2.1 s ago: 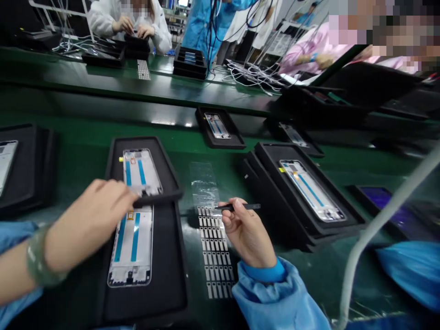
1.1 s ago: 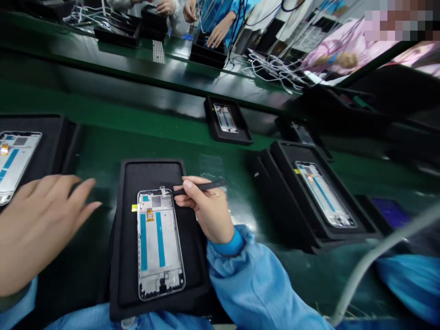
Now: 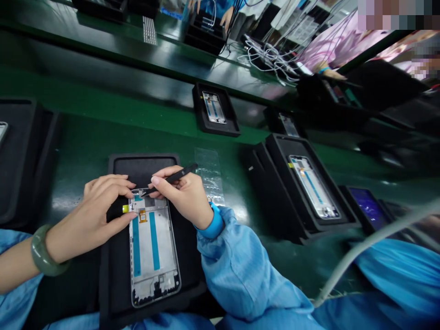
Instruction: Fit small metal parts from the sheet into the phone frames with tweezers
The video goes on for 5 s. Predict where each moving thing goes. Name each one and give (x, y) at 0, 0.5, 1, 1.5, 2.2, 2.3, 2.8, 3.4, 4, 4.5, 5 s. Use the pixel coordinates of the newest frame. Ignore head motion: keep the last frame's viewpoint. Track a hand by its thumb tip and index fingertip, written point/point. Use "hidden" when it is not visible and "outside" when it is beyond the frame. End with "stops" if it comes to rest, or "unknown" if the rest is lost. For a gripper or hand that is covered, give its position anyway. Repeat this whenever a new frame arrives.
black tweezers: (173, 178) (172, 177) (168, 179) (174, 172) (167, 181) (170, 176) (167, 177) (167, 177) (165, 182) (165, 184) (166, 190)
left hand: (132, 211)/(133, 196) (131, 213)/(132, 202) (130, 211)/(142, 201) (136, 212)/(143, 201) (136, 214)/(143, 198) (136, 214)/(143, 199) (137, 215)/(143, 197) stops
right hand: (149, 178)/(154, 178) (149, 179)/(152, 176) (147, 181)/(148, 182) (153, 173)/(156, 168) (149, 183)/(146, 175) (149, 180)/(149, 171) (144, 182)/(141, 173) (146, 179)/(145, 174) (143, 185)/(140, 179) (144, 185)/(141, 182) (143, 190)/(142, 187)

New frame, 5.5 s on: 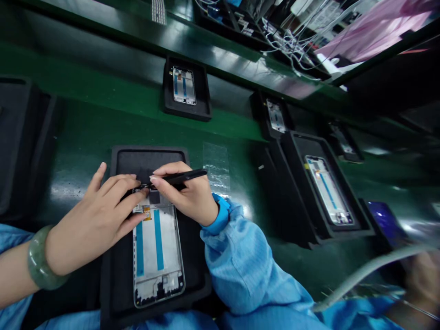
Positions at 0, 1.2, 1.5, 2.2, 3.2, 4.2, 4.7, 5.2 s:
black tweezers: (179, 178) (174, 195) (178, 190) (177, 186) (175, 190) (172, 183) (178, 169) (177, 176)
right hand: (152, 180)/(153, 175) (148, 194)/(146, 193) (152, 189)/(149, 186) (151, 188)/(149, 183) (151, 191)/(147, 189) (149, 183)/(146, 181) (152, 173)/(152, 169) (151, 177)/(152, 174)

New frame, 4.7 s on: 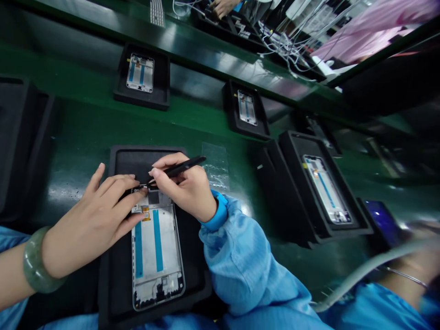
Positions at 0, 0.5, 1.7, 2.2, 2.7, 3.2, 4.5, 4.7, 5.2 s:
black tweezers: (177, 169) (176, 176) (176, 178) (182, 175) (177, 178) (171, 191) (180, 179) (178, 180) (171, 180)
right hand: (152, 173)/(151, 169) (150, 177)/(151, 174) (153, 180)/(150, 176) (157, 176)/(156, 174) (151, 181)/(151, 177) (145, 191)/(144, 187) (152, 183)/(151, 175) (153, 182)/(151, 176) (147, 182)/(143, 177)

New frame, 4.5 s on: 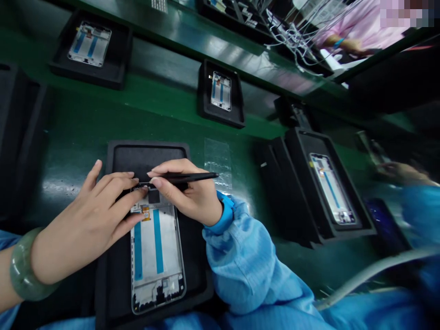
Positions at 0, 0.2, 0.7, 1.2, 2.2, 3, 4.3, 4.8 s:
black tweezers: (183, 178) (180, 179) (172, 178) (169, 167) (168, 179) (236, 158) (287, 100) (269, 207)
right hand: (152, 181)/(150, 174) (153, 180)/(150, 174) (146, 180)/(143, 175) (146, 173)/(143, 164) (147, 178)/(142, 172) (206, 147)/(194, 147) (279, 78)/(246, 111) (251, 198)/(249, 198)

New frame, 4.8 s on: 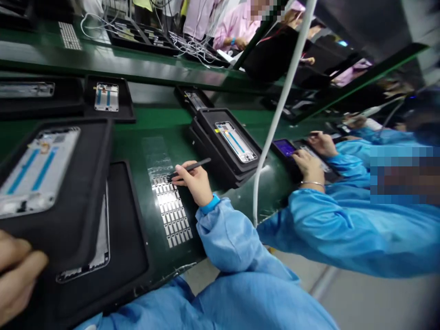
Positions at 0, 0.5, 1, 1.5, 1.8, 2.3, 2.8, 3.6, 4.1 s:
black tweezers: (190, 168) (184, 170) (183, 169) (182, 169) (181, 170) (186, 168) (212, 170) (204, 168) (207, 156)
clear sheet of metal parts: (168, 200) (168, 200) (168, 200) (168, 200) (168, 200) (172, 205) (173, 201) (176, 192) (172, 180)
right hand: (175, 166)/(181, 168) (169, 170)/(176, 173) (167, 171)/(174, 173) (166, 171)/(172, 173) (166, 171)/(172, 173) (172, 168)/(175, 171) (203, 163)/(200, 168) (197, 161)/(191, 155) (202, 147)/(198, 140)

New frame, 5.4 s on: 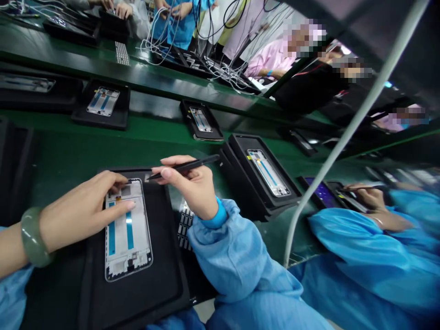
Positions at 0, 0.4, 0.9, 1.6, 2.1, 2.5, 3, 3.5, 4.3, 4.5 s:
black tweezers: (186, 167) (148, 168) (145, 174) (143, 177) (145, 161) (145, 168) (144, 170) (138, 174) (141, 170) (140, 182)
small metal part: (147, 177) (117, 185) (118, 190) hidden hidden hidden hidden hidden hidden hidden
left hand: (133, 204)/(128, 190) (121, 229)/(116, 194) (118, 226)/(115, 197) (116, 221)/(122, 198) (116, 221)/(122, 195) stops
right hand: (158, 170)/(158, 164) (127, 171)/(135, 170) (121, 178)/(133, 180) (120, 182)/(130, 183) (121, 166)/(132, 166) (122, 176)/(129, 175) (122, 179)/(126, 179) (115, 181)/(119, 181) (121, 177)/(125, 179) (121, 181)/(122, 184)

